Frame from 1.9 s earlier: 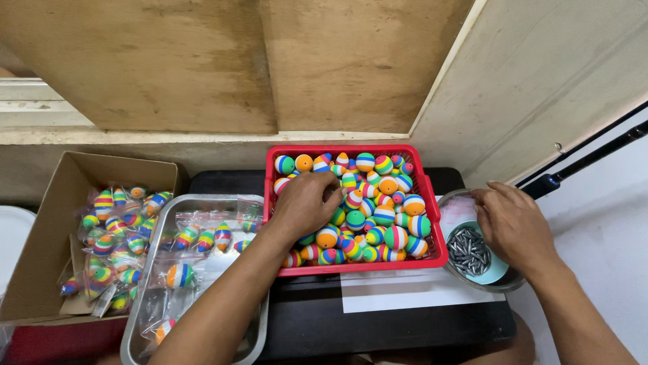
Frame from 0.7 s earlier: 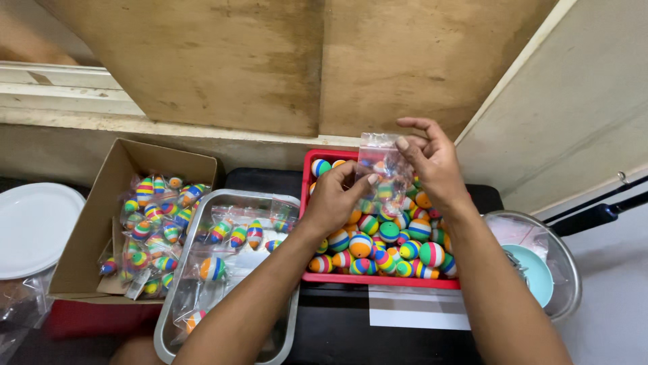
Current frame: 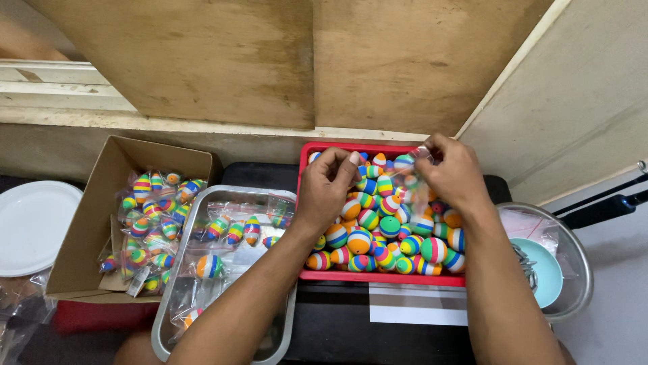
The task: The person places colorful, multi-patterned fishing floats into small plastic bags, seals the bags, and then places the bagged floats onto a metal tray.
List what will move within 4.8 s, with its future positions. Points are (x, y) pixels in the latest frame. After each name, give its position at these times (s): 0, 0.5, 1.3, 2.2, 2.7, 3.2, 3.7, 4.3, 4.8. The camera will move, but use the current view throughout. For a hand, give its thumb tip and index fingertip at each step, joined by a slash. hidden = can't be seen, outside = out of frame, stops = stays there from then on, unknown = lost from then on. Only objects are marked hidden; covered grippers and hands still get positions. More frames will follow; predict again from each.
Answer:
small clear zip bag: (413, 186) (418, 181) (429, 170) (407, 212) stops
striped float with orange and green ends: hidden hidden (363, 181) (375, 162) (371, 158) (349, 148) (369, 161) (375, 158) (367, 160)
left hand: (355, 157)/(359, 168) (342, 146)/(352, 157) (349, 153)/(351, 156) (368, 166)/(372, 141) (370, 171)/(365, 143) (358, 159)/(339, 135) (369, 176)/(364, 139) (373, 172)/(371, 145) (369, 168)/(360, 145)
right hand: (419, 159)/(422, 154) (450, 136)/(454, 126) (357, 188)/(364, 170) (381, 160)/(379, 162) (387, 157)/(372, 152) (386, 155)/(378, 141) (374, 168)/(373, 148) (377, 171)/(377, 145) (371, 178)/(376, 145)

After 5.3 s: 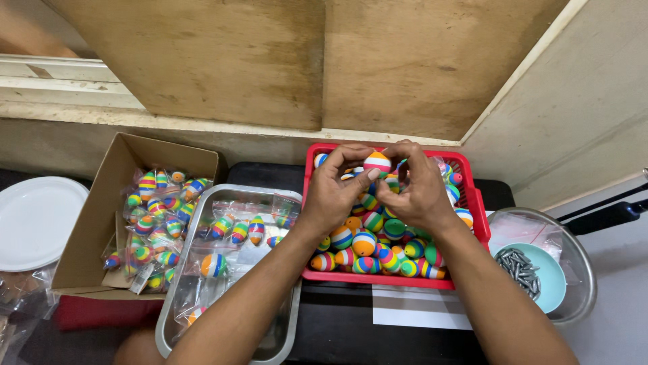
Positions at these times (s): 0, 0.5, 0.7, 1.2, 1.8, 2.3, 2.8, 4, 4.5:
striped float with orange and green ends: (377, 164) (370, 160) (371, 162) (369, 163) (370, 163) (376, 167) (366, 160) (363, 155) (362, 157)
left hand: (378, 170)/(370, 151) (366, 175)/(366, 138) (364, 176)/(375, 141) (370, 175)/(376, 143) (372, 174)/(376, 143) (379, 178)/(380, 145) (372, 173)/(368, 138) (369, 172)/(360, 133) (366, 174)/(358, 132)
right hand: (380, 179)/(387, 153) (388, 162)/(390, 152) (385, 168)/(387, 161) (382, 168)/(382, 166) (384, 171)/(384, 169) (388, 173)/(389, 176) (395, 171)/(395, 176) (402, 162)/(400, 162) (394, 174)/(395, 170)

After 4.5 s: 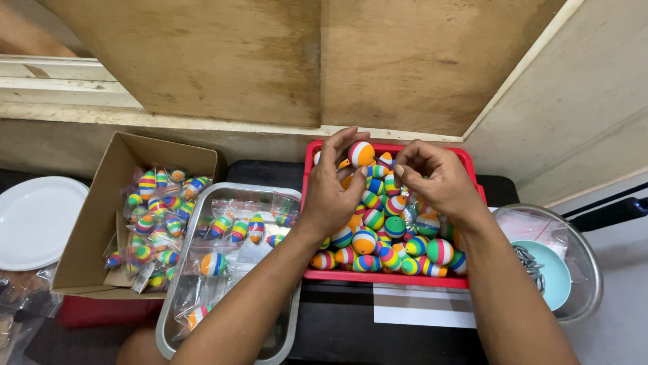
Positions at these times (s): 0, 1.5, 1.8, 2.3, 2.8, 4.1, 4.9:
small clear zip bag: (418, 210) (415, 212) (414, 212) (415, 210) (414, 209) (398, 184) (345, 145)
striped float with orange and green ends: (360, 154) (378, 166) (380, 168) (383, 169) (382, 168) (359, 181) (315, 162)
left hand: (365, 172)/(356, 129) (384, 181)/(383, 149) (387, 182)/(388, 150) (389, 184)/(389, 150) (389, 182)/(387, 149) (395, 181)/(393, 168) (337, 144)/(339, 148)
right hand: (394, 172)/(395, 167) (383, 175)/(379, 154) (382, 179)/(373, 166) (378, 170)/(374, 167) (382, 169)/(376, 165) (412, 146)/(420, 131) (385, 237)/(376, 211)

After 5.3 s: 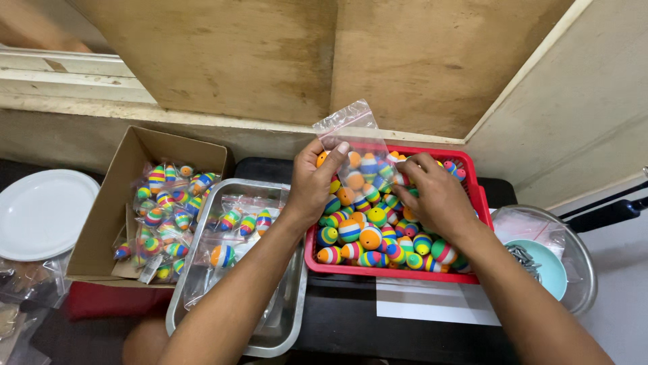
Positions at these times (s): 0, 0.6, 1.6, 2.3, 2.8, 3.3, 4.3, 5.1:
small clear zip bag: (354, 145) (354, 144) (353, 143) (355, 148) (359, 149) (383, 167) (422, 130) (418, 133)
striped float with orange and green ends: (325, 159) (325, 160) (325, 160) (324, 161) (327, 162) (351, 176) (344, 164) (363, 159)
left hand: (346, 144)/(348, 147) (348, 144)/(351, 148) (343, 145)/(346, 147) (348, 146)/(352, 150) (349, 148)/(352, 152) (378, 169)/(379, 168) (346, 164)/(356, 139) (363, 177)/(365, 143)
right hand: (397, 190)/(397, 171) (372, 247)/(353, 220) (396, 214)/(401, 196) (352, 217)/(354, 202) (407, 201)/(404, 186) (426, 172)/(416, 155) (453, 123)/(454, 128) (449, 126)/(449, 131)

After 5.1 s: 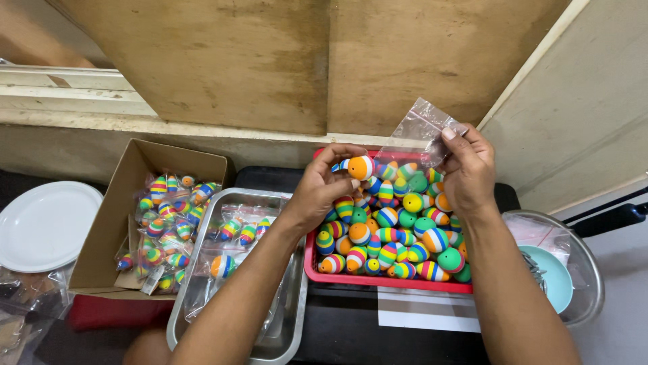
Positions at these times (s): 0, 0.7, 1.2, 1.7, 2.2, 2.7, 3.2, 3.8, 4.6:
small clear zip bag: (415, 139) (413, 143) (415, 181) (377, 203) (371, 205) (372, 209) (376, 191) (381, 190) (377, 160)
striped float with orange and green ends: (359, 167) (358, 169) (358, 167) (356, 163) (362, 164) (369, 170) (334, 170) (343, 175) (344, 181)
left hand: (360, 185)/(362, 151) (360, 175)/(367, 147) (347, 160)/(357, 143) (348, 162)/(352, 146) (365, 176)/(370, 150) (375, 185)/(376, 154) (338, 180)/(343, 162) (372, 172)/(367, 162) (376, 177)/(369, 178)
right hand: (445, 131)/(446, 137) (443, 132)/(444, 136) (427, 149)/(425, 155) (384, 186)/(382, 191) (379, 188)/(378, 190) (375, 191)/(372, 187) (392, 165)/(393, 167) (388, 174)/(392, 172) (391, 168)/(399, 163)

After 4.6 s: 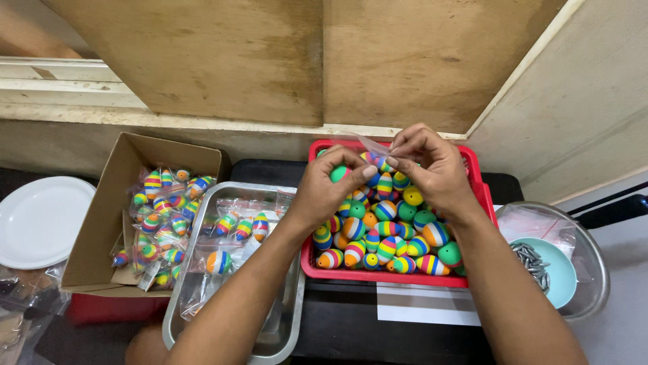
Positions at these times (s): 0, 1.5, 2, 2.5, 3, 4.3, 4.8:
small clear zip bag: (375, 152) (366, 160) (371, 169) (368, 160) (344, 138) (356, 145) (355, 145)
striped float with orange and green ends: (340, 174) (352, 184) (343, 178) (345, 179) (344, 170) (372, 151) (370, 143)
left hand: (373, 169)/(366, 170) (378, 177)/(371, 182) (361, 170)/(359, 180) (362, 175)/(354, 176) (333, 144)/(340, 152) (362, 163)/(359, 167) (362, 161)/(365, 168)
right hand: (389, 160)/(398, 155) (369, 181)/(379, 188) (383, 166)/(391, 182) (389, 160)/(388, 143) (346, 180)/(356, 169) (367, 165)/(374, 131) (376, 157)/(385, 132)

